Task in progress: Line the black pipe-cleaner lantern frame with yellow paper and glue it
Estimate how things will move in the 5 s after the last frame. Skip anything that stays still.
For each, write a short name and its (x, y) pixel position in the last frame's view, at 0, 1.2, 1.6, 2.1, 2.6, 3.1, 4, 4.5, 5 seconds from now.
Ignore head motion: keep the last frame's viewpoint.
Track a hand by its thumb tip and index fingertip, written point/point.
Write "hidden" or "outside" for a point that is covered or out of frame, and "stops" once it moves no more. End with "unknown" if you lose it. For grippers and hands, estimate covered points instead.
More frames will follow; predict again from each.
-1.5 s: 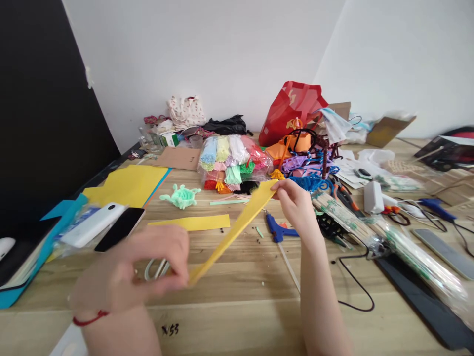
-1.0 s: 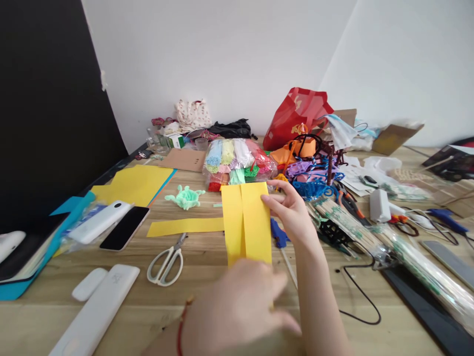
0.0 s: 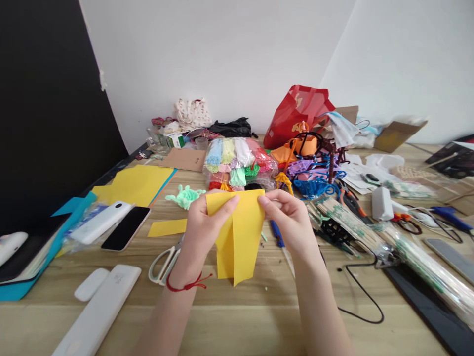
wide yellow paper sheet: (238, 232) (231, 220) (240, 237) (243, 261) (255, 314) (241, 318) (248, 300) (242, 301) (250, 293)
left hand: (242, 197)/(238, 199) (211, 183)/(208, 187) (221, 202)/(215, 193) (234, 211)/(218, 227) (246, 271)/(239, 281) (228, 281)/(216, 292) (230, 262)/(224, 268) (226, 279)/(225, 266) (214, 260)/(217, 262)
right hand: (258, 197)/(258, 205) (244, 211)/(243, 214) (244, 220)/(247, 227) (240, 239)/(246, 244) (242, 287)/(247, 291) (247, 278)/(241, 274) (248, 275)/(245, 277) (251, 281)/(253, 282) (294, 264)/(288, 263)

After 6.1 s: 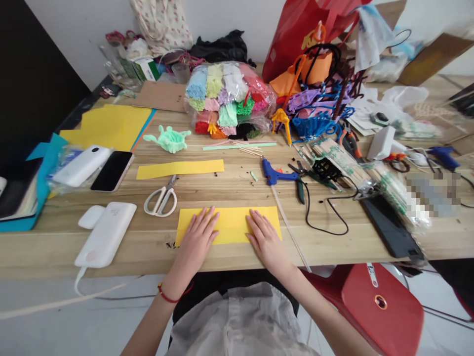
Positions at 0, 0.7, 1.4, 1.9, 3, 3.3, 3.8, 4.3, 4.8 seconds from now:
left hand: (217, 231)/(219, 214) (216, 231)/(220, 216) (208, 235)/(217, 220) (207, 235)/(217, 221) (221, 227)/(233, 214) (208, 231)/(214, 216) (207, 230)/(207, 210) (216, 235)/(221, 216) (243, 230)/(244, 209)
right hand: (248, 233)/(243, 218) (222, 236)/(220, 218) (228, 233)/(222, 217) (228, 233)/(221, 216) (228, 233)/(226, 212) (228, 234)/(226, 212) (233, 233)/(229, 212) (246, 232)/(246, 214) (246, 233)/(250, 210)

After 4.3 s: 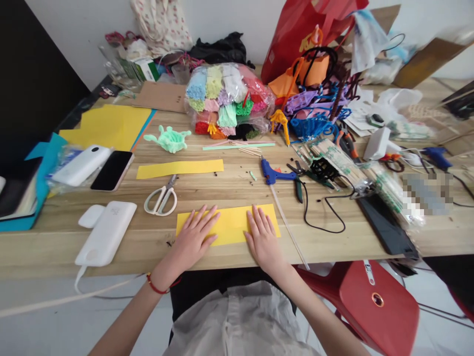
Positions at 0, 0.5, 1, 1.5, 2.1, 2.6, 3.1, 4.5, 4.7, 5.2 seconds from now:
left hand: (216, 234)/(221, 215) (242, 229)/(244, 208) (195, 234)/(185, 211) (224, 231)/(229, 212) (209, 232)/(209, 212) (222, 225)/(232, 211) (199, 222)/(217, 213) (183, 224)/(191, 205) (201, 231)/(202, 209) unknown
right hand: (246, 231)/(246, 213) (246, 232)/(250, 209) (246, 232)/(251, 209) (246, 232)/(250, 209) (246, 232)/(260, 207) (232, 230)/(234, 213) (237, 227)/(231, 210) (266, 210)/(250, 207) (232, 216)/(216, 214) (230, 209)/(216, 208)

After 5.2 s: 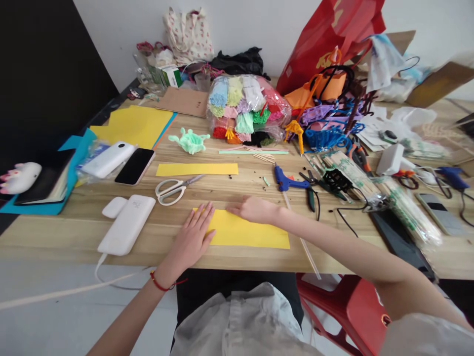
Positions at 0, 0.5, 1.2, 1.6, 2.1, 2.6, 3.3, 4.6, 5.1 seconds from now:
wide yellow paper sheet: (238, 229) (237, 229) (238, 229) (238, 228) (238, 228) (242, 222) (241, 199) (257, 229) (248, 250)
right hand: (242, 211)/(228, 210) (243, 211)/(224, 209) (269, 211)/(247, 211) (286, 214)/(266, 212) (299, 218)/(285, 216) (288, 199)/(278, 192) (248, 215)/(256, 216) (272, 185)/(272, 180) (252, 196)/(246, 193)

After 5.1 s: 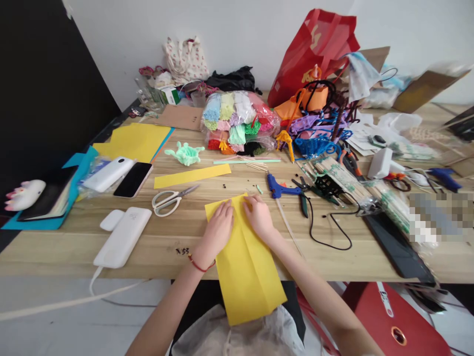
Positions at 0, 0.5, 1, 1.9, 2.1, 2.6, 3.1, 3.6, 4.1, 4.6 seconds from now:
wide yellow paper sheet: (244, 259) (237, 260) (234, 260) (233, 261) (233, 253) (230, 247) (235, 239) (236, 228) (237, 224) (239, 229)
left hand: (231, 217)/(237, 214) (227, 217)/(235, 207) (227, 219)/(236, 208) (243, 223)/(235, 202) (242, 217)/(234, 197) (242, 226)/(236, 205) (241, 219)/(232, 198) (246, 231)/(240, 207) (246, 229)/(240, 207) (245, 218)/(244, 212)
right hand: (246, 204)/(241, 202) (249, 200)/(242, 199) (250, 202)/(243, 200) (250, 212)/(246, 208) (250, 214)/(246, 212) (254, 214)/(247, 212) (251, 221)/(247, 217) (255, 216)/(248, 215) (254, 215)/(249, 214) (251, 219)/(250, 213)

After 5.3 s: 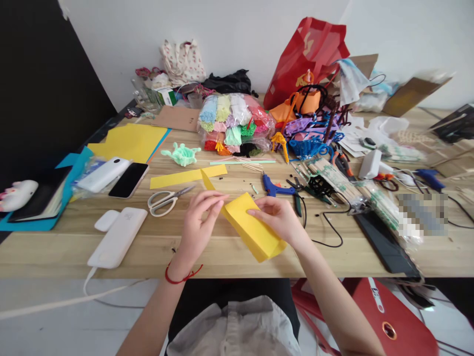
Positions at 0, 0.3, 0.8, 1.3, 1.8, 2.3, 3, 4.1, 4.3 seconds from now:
wide yellow paper sheet: (244, 220) (243, 218) (245, 222) (244, 225) (248, 224) (253, 227) (250, 240) (248, 228) (251, 224)
left hand: (222, 202)/(229, 200) (237, 207)/(236, 202) (236, 205)/(235, 208) (240, 208)/(239, 213) (237, 207)/(239, 211) (230, 206)/(232, 208) (240, 216)/(242, 221) (225, 204)/(226, 208) (210, 201)/(213, 203)
right hand: (246, 211)/(249, 211) (247, 215)/(247, 212) (246, 215)/(246, 212) (245, 215)/(245, 212) (253, 204)/(253, 208) (259, 204)/(259, 209) (251, 219)/(248, 222) (257, 208)/(253, 213) (262, 203)/(261, 205)

